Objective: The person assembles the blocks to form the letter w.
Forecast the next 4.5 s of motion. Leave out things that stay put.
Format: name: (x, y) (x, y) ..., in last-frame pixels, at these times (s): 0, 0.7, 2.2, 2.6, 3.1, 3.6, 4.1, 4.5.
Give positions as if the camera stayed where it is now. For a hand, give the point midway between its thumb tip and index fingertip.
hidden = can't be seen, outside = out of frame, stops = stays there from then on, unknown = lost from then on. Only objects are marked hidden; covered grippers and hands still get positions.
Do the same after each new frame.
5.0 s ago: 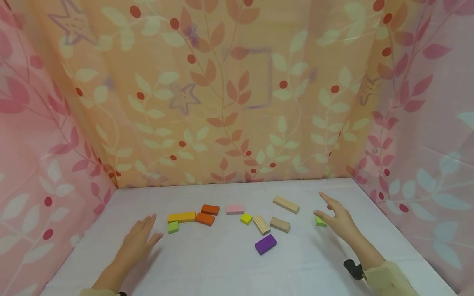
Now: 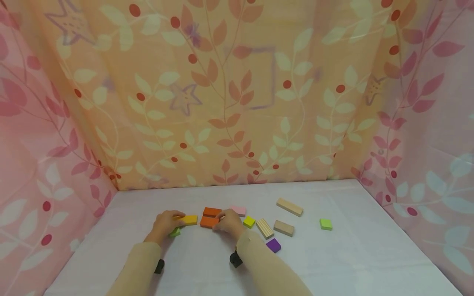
long yellow block: (186, 220) (186, 219) (185, 219) (182, 217) (180, 227) (189, 262) (199, 265) (205, 260)
orange block: (209, 222) (205, 224) (203, 233) stops
left hand: (182, 221) (180, 220) (181, 222) (175, 216) (172, 227) (184, 255) (201, 266) (208, 263)
right hand: (212, 227) (210, 224) (202, 230) stops

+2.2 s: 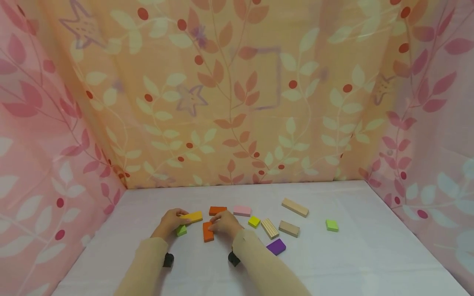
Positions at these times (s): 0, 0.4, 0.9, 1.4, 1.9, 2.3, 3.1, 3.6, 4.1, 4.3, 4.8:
long yellow block: (190, 218) (187, 216) (185, 225) (194, 259) (204, 263) (210, 258) stops
left hand: (187, 220) (181, 215) (178, 225) (189, 253) (206, 265) (213, 261) (213, 260) (212, 260) (212, 265) stops
right hand: (208, 229) (208, 228) (207, 227) (207, 225) (207, 226) (207, 226) (206, 229) (206, 230) (201, 221) (189, 224) (180, 231)

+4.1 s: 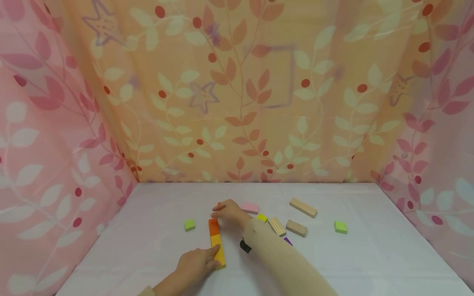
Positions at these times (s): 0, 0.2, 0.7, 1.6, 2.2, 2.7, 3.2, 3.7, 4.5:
small green block: (190, 224) (190, 224) (190, 224) (208, 215) (235, 238) (237, 266) (232, 269) stops
left hand: (219, 259) (219, 259) (220, 260) (218, 256) (216, 244) (216, 244) (216, 242) stops
right hand: (210, 217) (198, 219) (189, 225) (208, 217) (234, 243) (236, 267) (232, 269) (231, 267) (233, 260)

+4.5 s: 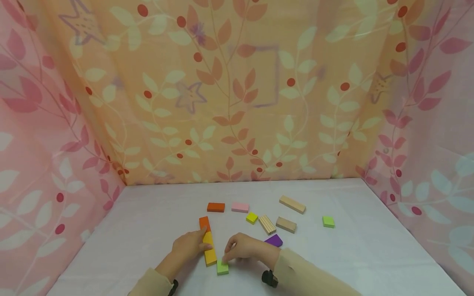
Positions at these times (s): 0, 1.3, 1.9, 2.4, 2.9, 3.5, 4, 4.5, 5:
dark orange block: (216, 207) (216, 207) (216, 207) (219, 208) (227, 221) (232, 243) (231, 247) stops
right hand: (223, 259) (220, 209) (219, 210) (222, 210) (229, 217) (233, 238) (233, 241) stops

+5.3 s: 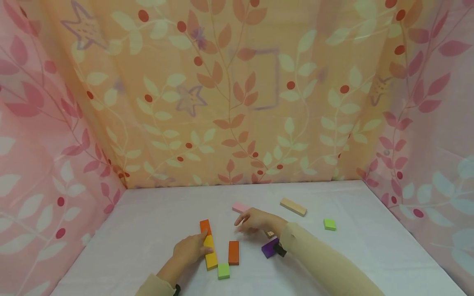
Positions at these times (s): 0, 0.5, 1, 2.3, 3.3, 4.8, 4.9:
pink block: (240, 208) (240, 208) (241, 209) (244, 204) (237, 225) (234, 232) (235, 232)
right hand: (235, 230) (244, 207) (245, 210) (248, 201) (236, 219) (235, 228) (236, 223)

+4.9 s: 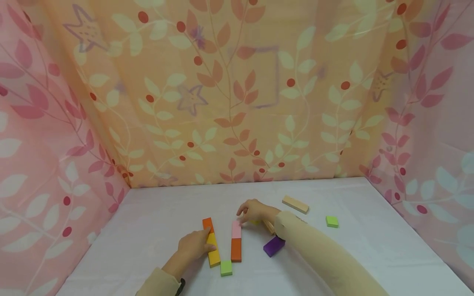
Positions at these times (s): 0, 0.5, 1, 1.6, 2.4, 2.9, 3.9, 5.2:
small yellow block: (255, 219) (255, 219) (255, 218) (247, 214) (245, 216) stops
purple block: (274, 246) (274, 246) (274, 246) (274, 246) (274, 246) (274, 246) (274, 246) (266, 236)
left hand: (211, 242) (231, 239) (237, 241) stops
right hand: (238, 221) (255, 216) (254, 220) (246, 218) (245, 218) (245, 216) (270, 236) (269, 241)

